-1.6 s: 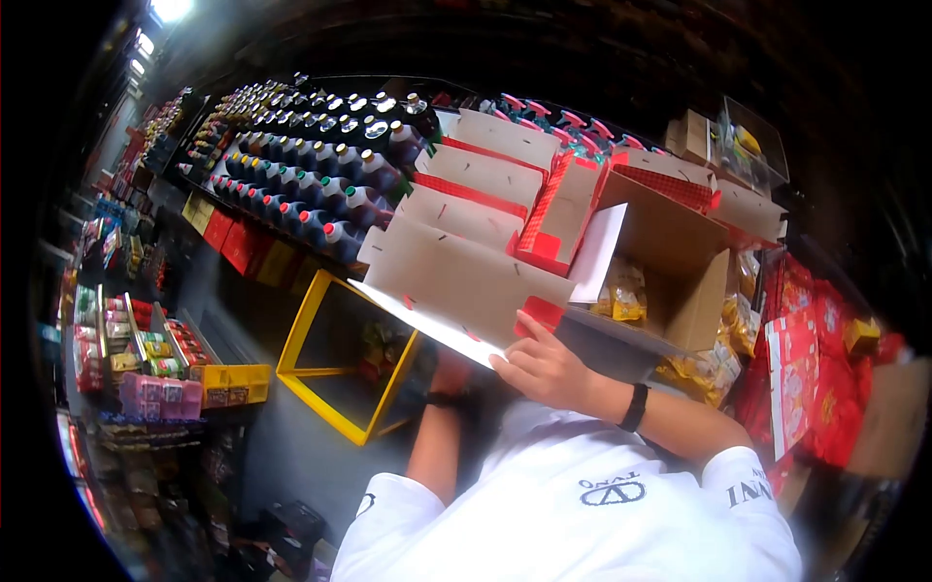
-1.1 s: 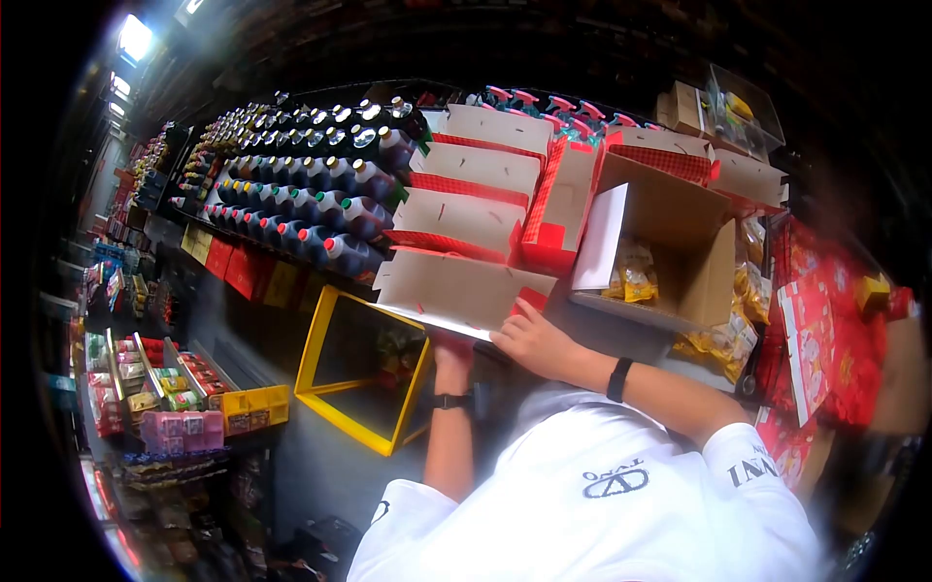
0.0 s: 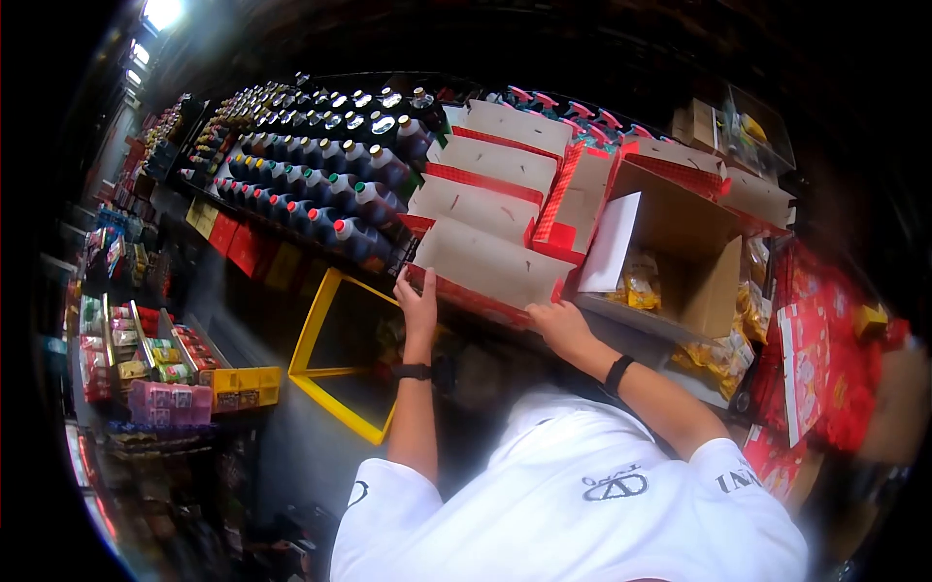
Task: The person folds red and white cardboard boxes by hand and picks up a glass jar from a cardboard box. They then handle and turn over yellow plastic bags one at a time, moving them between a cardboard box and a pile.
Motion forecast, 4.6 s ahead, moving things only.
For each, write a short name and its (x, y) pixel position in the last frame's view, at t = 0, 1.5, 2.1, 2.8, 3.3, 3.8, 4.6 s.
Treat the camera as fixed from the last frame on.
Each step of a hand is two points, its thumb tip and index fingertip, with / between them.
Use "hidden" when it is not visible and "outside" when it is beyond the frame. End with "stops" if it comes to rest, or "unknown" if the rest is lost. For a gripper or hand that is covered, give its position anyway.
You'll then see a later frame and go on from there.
red and white folding box: (488, 276) (456, 275) (460, 277) (476, 285) stops
yellow plastic bag: hidden hidden (720, 348) (720, 348) (720, 348) (724, 351) (765, 379)
left hand: (430, 271)/(403, 267) (427, 278)/(416, 274) (432, 285)/(416, 282) (668, 322)/(670, 302) (705, 374)/(711, 360) (708, 403)/(706, 393) (767, 394)/(765, 372)
right hand: (539, 320)/(534, 315) (496, 312)/(512, 292) (542, 323)/(541, 318) (710, 395)/(706, 391) (732, 365)/(730, 366) (727, 354)/(719, 355) (773, 374)/(764, 365)

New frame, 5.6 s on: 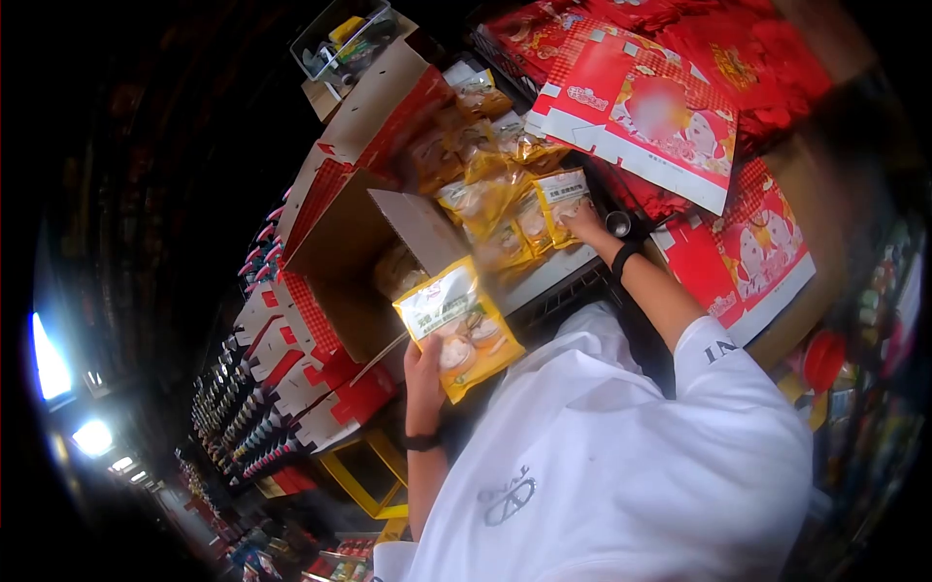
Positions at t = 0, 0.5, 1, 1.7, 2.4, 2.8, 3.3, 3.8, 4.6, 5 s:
yellow plastic bag: (457, 329) (445, 345) (452, 338) (455, 328) (399, 366) (414, 366) (418, 359) (408, 362) (415, 360) (417, 352)
yellow plastic bag: (565, 207) (556, 208) (529, 212) (560, 212) (699, 219) (702, 223) (711, 234) (710, 237) (707, 234) (607, 240)
left hand: (433, 335)/(439, 323) (424, 354)/(428, 343) (433, 346)/(435, 334) (431, 339)/(434, 323) (386, 357)/(426, 332) (399, 350)/(444, 331) (409, 335)/(451, 329) (396, 347)/(440, 334) (411, 337)/(449, 328) (428, 322)/(459, 326)
right hand: (558, 217)/(577, 203) (549, 209)/(563, 205) (530, 205)/(532, 203) (574, 196)/(567, 191) (693, 188)/(676, 196) (696, 192)/(682, 204) (711, 207)/(691, 214) (709, 209)/(690, 212) (705, 214)/(671, 210) (639, 237)/(625, 212)

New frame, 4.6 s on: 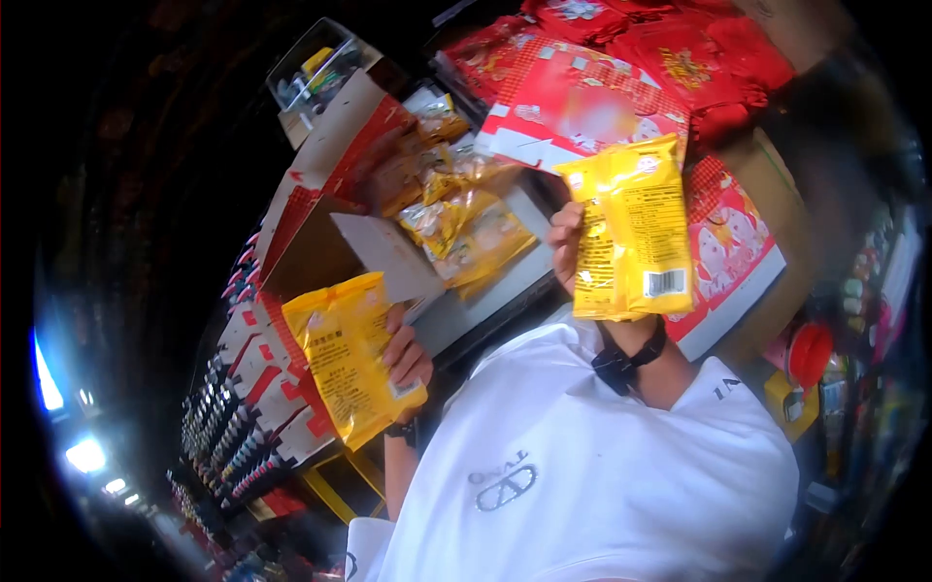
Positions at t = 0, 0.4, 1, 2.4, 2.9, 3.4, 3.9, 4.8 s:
yellow plastic bag: (354, 358) (361, 349) (343, 362) (371, 350) (383, 356) (363, 364) (329, 393) (327, 390)
yellow plastic bag: (629, 230) (532, 245) (525, 253) (476, 300) (408, 336) (372, 346) (352, 293) (358, 303)
left hand: (352, 339)/(385, 331) (366, 326)/(393, 329) (345, 342)/(369, 342) (354, 363)/(356, 349) (352, 371)/(358, 354) (333, 386)/(337, 365) (306, 409)/(307, 395) (303, 408)/(305, 392)
right hand: (618, 209)/(582, 209) (550, 238)/(542, 217) (563, 214)/(548, 203) (481, 265)/(479, 260) (383, 304)/(393, 299) (351, 345)/(356, 325) (338, 286)/(343, 269) (312, 343)/(321, 332)

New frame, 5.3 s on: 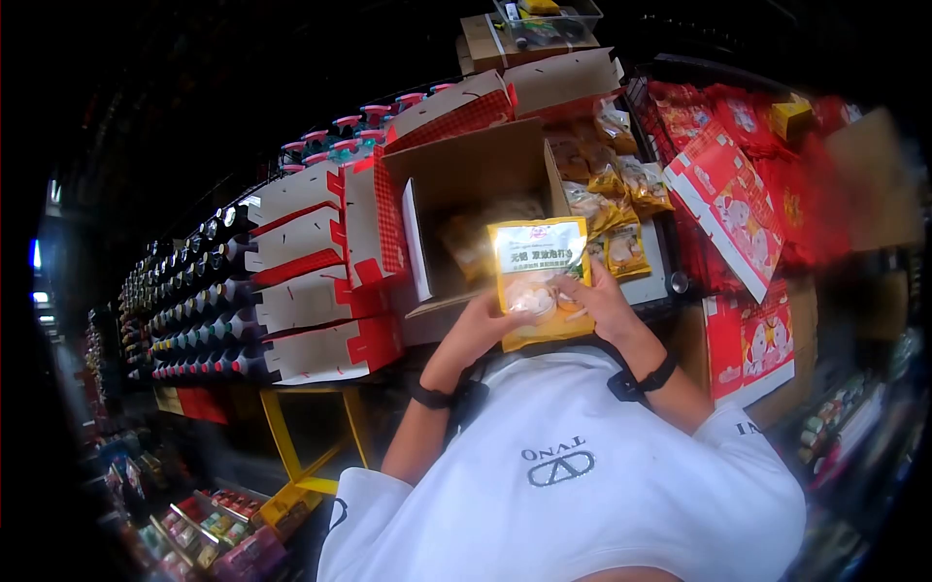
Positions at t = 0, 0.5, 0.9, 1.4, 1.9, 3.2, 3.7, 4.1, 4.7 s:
yellow plastic bag: (542, 282) (546, 283) (498, 237) (521, 226) stops
yellow plastic bag: hidden hidden hidden hidden (590, 256) (639, 237) (681, 231) (635, 237) (639, 271)
left hand: (530, 313)/(527, 293) (536, 328)/(533, 320) (467, 330)/(466, 318) (446, 339)/(451, 323) (533, 322)/(537, 314) (628, 257)/(621, 260) (653, 235)/(654, 227) (609, 239)/(608, 224) (630, 267)/(616, 252)
right hand: (560, 278)/(557, 258) (557, 284)/(555, 260) (496, 229)/(498, 217) (497, 225)/(497, 221) (608, 290)/(608, 289) (651, 234)/(651, 237) (723, 243)/(699, 216) (701, 262)/(684, 238) (661, 286)/(645, 262)

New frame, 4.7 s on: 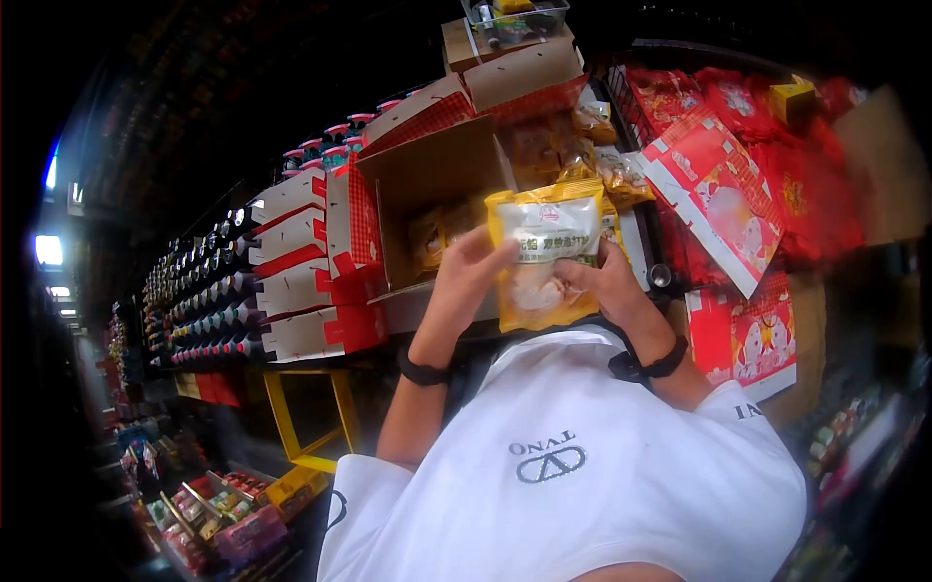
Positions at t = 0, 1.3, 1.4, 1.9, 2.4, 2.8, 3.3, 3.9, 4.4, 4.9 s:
yellow plastic bag: (546, 255) (475, 242) (476, 243) (478, 246) (524, 216) (590, 223) (598, 229) (530, 260) (521, 260) (544, 249)
left hand: (518, 248)/(517, 236) (432, 258)/(445, 245) (435, 258)/(447, 245) (439, 260)/(449, 246) (528, 267)/(516, 238) (610, 339)/(636, 274) (589, 351)/(620, 314) (555, 298)/(538, 236) (578, 301)/(560, 231) (399, 246)/(467, 184)
right hand: (559, 267)/(551, 244) (711, 204)/(631, 168) (712, 204)/(632, 168) (728, 219)/(639, 171) (597, 260)/(562, 198) (672, 206)/(594, 187) (664, 212)/(604, 195) (590, 216)/(529, 213) (587, 221)/(532, 207) (593, 216)/(543, 215)

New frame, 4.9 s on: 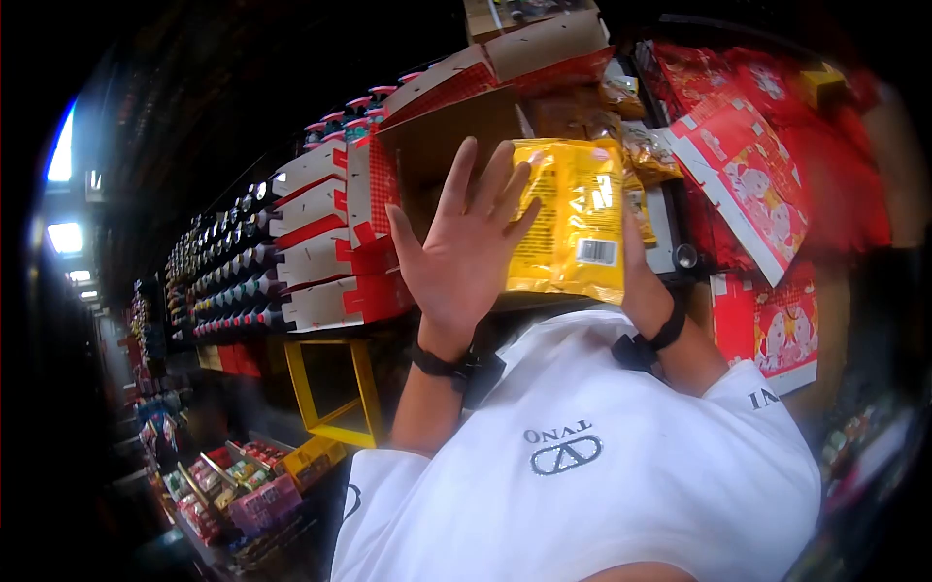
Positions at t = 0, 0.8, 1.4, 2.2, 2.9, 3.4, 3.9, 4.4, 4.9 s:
yellow plastic bag: (564, 220) (590, 215) (591, 222) (532, 216) (557, 236) (500, 240) (495, 241) (489, 239) (464, 237)
left hand: (406, 210)/(479, 148) (397, 206)/(462, 155) (398, 210)/(457, 161) (528, 249)/(513, 206) (537, 276)/(526, 223) (471, 239)/(475, 222) (466, 241)/(469, 223) (465, 242)/(465, 220) (438, 239)/(442, 218)
right hand: (614, 186)/(563, 184) (635, 187)/(586, 179) (623, 185)/(582, 175) (574, 204)/(567, 184) (581, 192)/(576, 191) (703, 163)/(610, 139) (700, 168)/(607, 135) (688, 170)/(600, 142) (616, 195)/(546, 187)

